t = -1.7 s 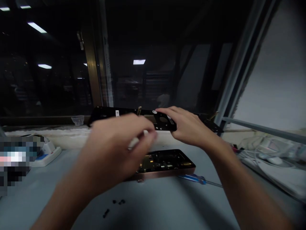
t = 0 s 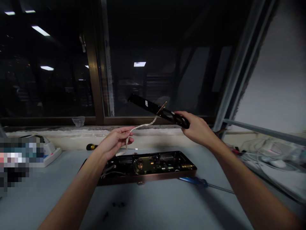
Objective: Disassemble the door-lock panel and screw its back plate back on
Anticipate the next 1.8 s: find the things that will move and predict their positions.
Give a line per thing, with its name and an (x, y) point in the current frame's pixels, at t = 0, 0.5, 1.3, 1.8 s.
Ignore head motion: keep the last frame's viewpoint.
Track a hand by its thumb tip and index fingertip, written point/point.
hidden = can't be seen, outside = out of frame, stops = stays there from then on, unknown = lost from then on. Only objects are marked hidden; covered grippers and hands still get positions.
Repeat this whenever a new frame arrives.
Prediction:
black back plate: (170, 116) (176, 111) (152, 126) (139, 140)
white connector cable: (142, 126) (144, 127) (154, 123) (155, 128)
left hand: (130, 135)/(136, 129) (130, 135)/(135, 129) (133, 134)/(136, 129) (103, 134)/(105, 132)
right hand: (185, 127)/(174, 114) (180, 128)/(172, 113) (165, 138)/(153, 124) (152, 149)/(139, 134)

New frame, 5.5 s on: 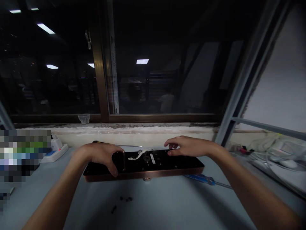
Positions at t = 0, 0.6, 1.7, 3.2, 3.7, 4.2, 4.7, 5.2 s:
blue-handled screwdriver: (213, 182) (213, 182) (213, 182) (213, 182) (216, 201) (212, 201) (222, 175) (194, 114)
small black screw: (121, 198) (121, 198) (121, 198) (121, 198) hidden hidden hidden (137, 178)
left hand: (115, 177)/(125, 159) (106, 154)/(107, 149) (105, 161)/(105, 156) (102, 150)/(102, 153) (122, 205)/(129, 214) unknown
right hand: (168, 154)/(164, 148) (183, 150)/(177, 149) (191, 161)/(183, 148) (204, 159)/(205, 160) (215, 209)/(203, 203) (202, 207)/(196, 204) (215, 171)/(201, 159) (213, 87)/(206, 91)

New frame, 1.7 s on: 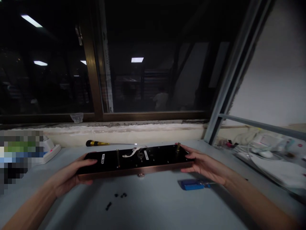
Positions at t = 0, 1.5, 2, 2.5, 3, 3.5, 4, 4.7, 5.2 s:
blue-handled screwdriver: (208, 184) (208, 184) (202, 191) (199, 191) (203, 166) (182, 110) (176, 118) (174, 123) (175, 122)
small black screw: (116, 195) (116, 195) hidden hidden hidden (130, 174) (144, 176) (149, 184) (143, 188)
left hand: (99, 160)/(99, 155) (96, 149)/(96, 152) (116, 202)/(123, 210) unknown
right hand: (182, 156)/(175, 144) (194, 153)/(195, 154) (203, 198)/(193, 194) (191, 197)/(186, 195) (201, 163)/(189, 153) (197, 85)/(191, 88) (181, 102)/(177, 101) (178, 106)/(173, 105) (180, 102)/(176, 105)

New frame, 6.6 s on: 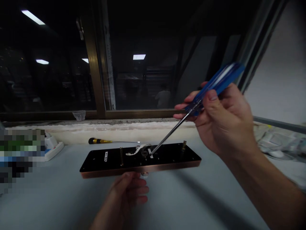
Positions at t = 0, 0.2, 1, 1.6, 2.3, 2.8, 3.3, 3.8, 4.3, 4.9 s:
blue-handled screwdriver: (192, 110) (186, 111) (166, 113) (146, 112) (151, 113) (151, 112) (151, 113) (158, 113) (153, 112) (171, 104)
small black screw: (151, 154) (150, 153) (148, 155) (144, 155) (146, 155) (145, 154) (146, 155) (147, 154) (147, 154) hidden
left hand: (134, 171)/(137, 177) (133, 171)/(137, 176) (135, 171)/(136, 178) (136, 171)/(137, 182) (133, 170)/(136, 183) (134, 188)/(137, 197) (125, 196)/(136, 200) (123, 196)/(133, 201) (119, 195)/(128, 201) (138, 189)/(138, 192)
right hand: (205, 91)/(205, 89) (195, 95)/(196, 95) (164, 96)/(174, 95) (145, 89)/(143, 97) (144, 94)/(148, 95) (149, 86)/(147, 97) (145, 88)/(150, 95) (147, 90)/(157, 95) (147, 87)/(154, 96) (181, 68)/(175, 86)

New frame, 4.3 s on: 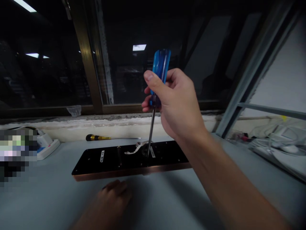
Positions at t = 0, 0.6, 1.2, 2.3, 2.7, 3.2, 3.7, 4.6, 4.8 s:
blue-handled screwdriver: (155, 103) (180, 93) (177, 102) (152, 116) (145, 117) (125, 114) (107, 111) (136, 102) (149, 97)
small black screw: hidden hidden (129, 182) (111, 174) (107, 171) (101, 174) (103, 170) hidden hidden
left hand: (116, 198)/(127, 203) (137, 194)/(137, 197) (128, 184)/(124, 184) (96, 151)/(91, 142) (98, 156)/(97, 146) (99, 160)/(97, 147) (99, 160)/(97, 147) stops
right hand: (146, 69)/(156, 82) (198, 35)/(186, 65) (218, 23)/(193, 72) (179, 56)/(159, 89) (174, 59)/(152, 93) (118, 73)/(127, 91) (83, 81)/(99, 87) (127, 49)/(145, 67) (142, 41)/(155, 61)

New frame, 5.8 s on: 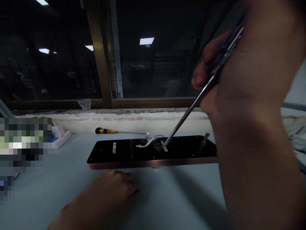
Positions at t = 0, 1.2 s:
blue-handled screwdriver: (215, 75) (187, 81)
left hand: (131, 193)/(132, 206) (144, 191)/(149, 194)
right hand: outside/(232, 6) outside/(191, 49)

